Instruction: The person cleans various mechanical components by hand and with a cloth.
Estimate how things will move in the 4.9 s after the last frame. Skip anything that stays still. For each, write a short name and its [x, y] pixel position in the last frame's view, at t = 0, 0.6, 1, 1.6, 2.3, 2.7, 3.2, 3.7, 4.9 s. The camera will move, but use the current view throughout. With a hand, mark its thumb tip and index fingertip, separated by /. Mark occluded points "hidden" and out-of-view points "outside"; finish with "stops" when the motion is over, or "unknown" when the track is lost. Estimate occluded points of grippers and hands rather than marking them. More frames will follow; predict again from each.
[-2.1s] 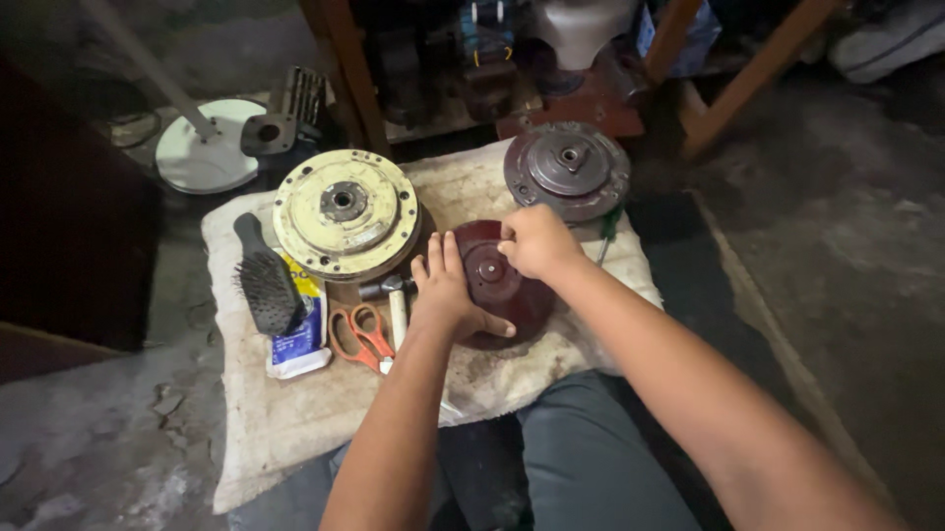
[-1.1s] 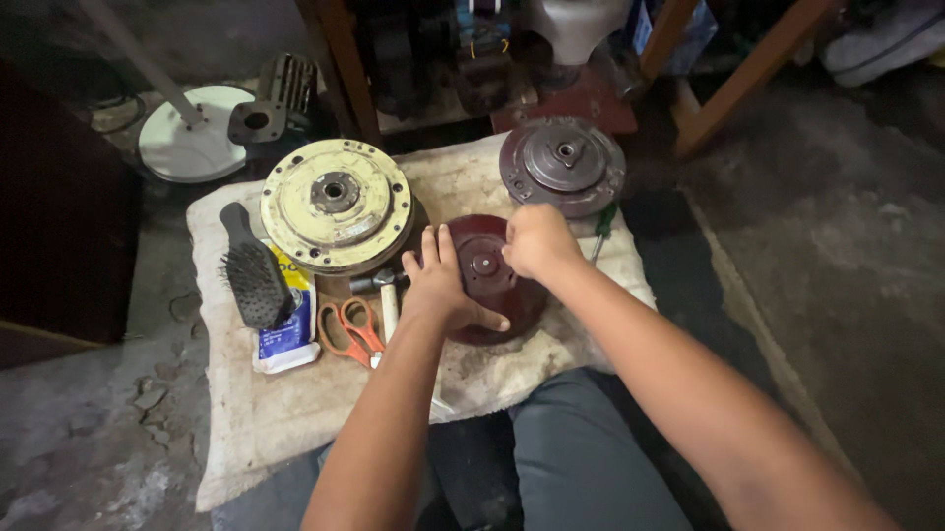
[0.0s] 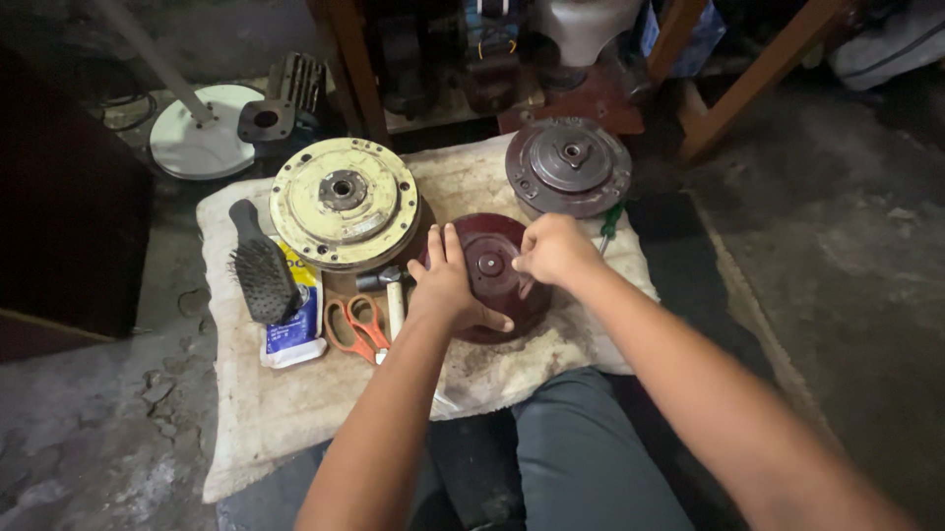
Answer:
right hand: [516, 265]/[528, 257] [493, 240]/[500, 230] [513, 264]/[525, 258] [503, 252]/[512, 243] [529, 265]/[506, 260] [503, 279]/[498, 272] [513, 277]/[514, 266] [463, 264]/[469, 258] [475, 277]/[484, 270]

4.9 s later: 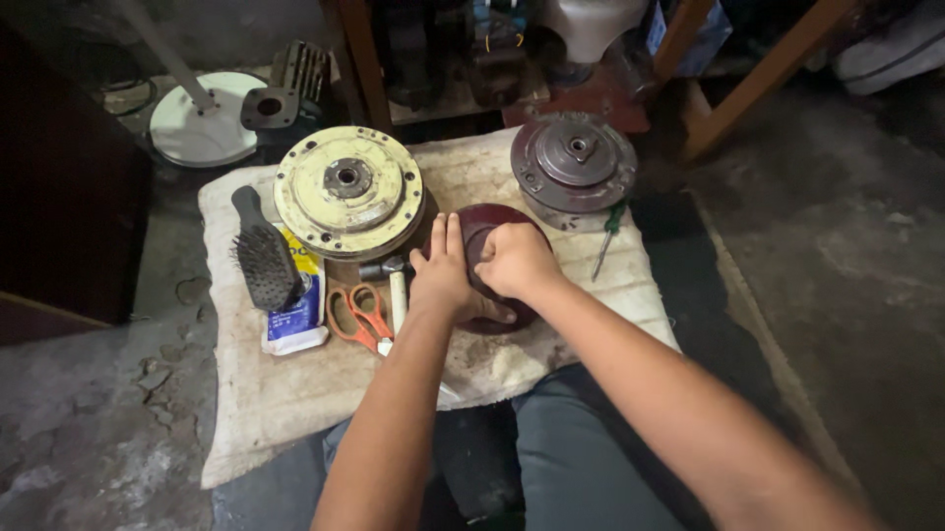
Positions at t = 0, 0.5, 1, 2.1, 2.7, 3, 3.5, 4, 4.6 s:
small brown piece of sandpaper: hidden hidden hidden hidden hidden hidden hidden [530, 217] [564, 242]
left hand: [504, 324]/[448, 212] [504, 327]/[447, 214] [506, 325]/[447, 213] [507, 325]/[446, 214] [501, 329]/[469, 234] [506, 326]/[449, 214] [504, 329]/[462, 215] [506, 327]/[446, 214] [491, 269]/[429, 227]
right hand: [479, 268]/[488, 262] [489, 274]/[492, 265] [512, 225]/[503, 219] [492, 229]/[495, 220] [481, 266]/[468, 263] [486, 258]/[483, 256] [478, 265]/[470, 258] [521, 229]/[522, 220] [554, 244]/[557, 236]

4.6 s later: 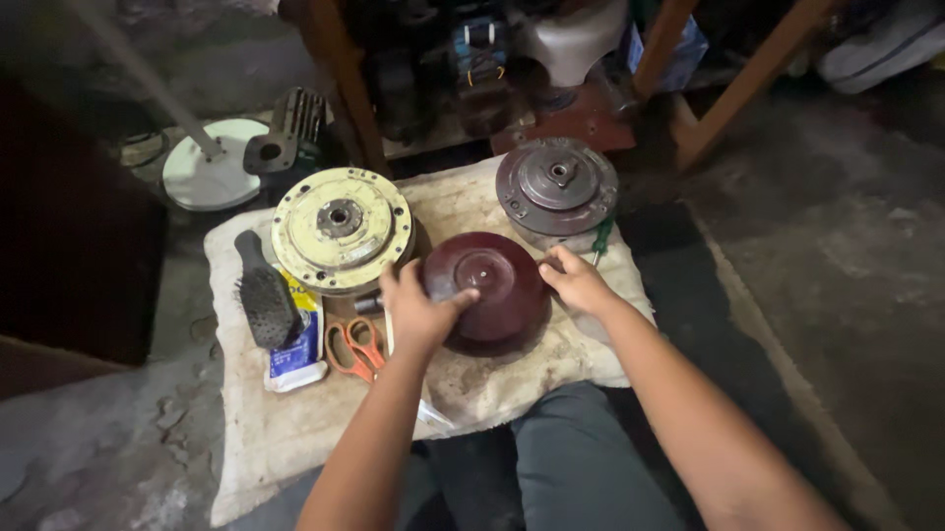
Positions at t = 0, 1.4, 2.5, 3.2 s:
maroon dome-shaped metal cover: [484, 291] [329, 216] stops
small brown piece of sandpaper: [551, 264] [536, 263] [528, 272] [492, 290]
left hand: [475, 296]/[414, 259] [336, 210]/[239, 215] [459, 300]/[463, 264] [488, 292]/[482, 285]
right hand: [541, 267]/[543, 258] [531, 268]/[533, 262] [523, 278]/[527, 263] [562, 211]/[556, 213]

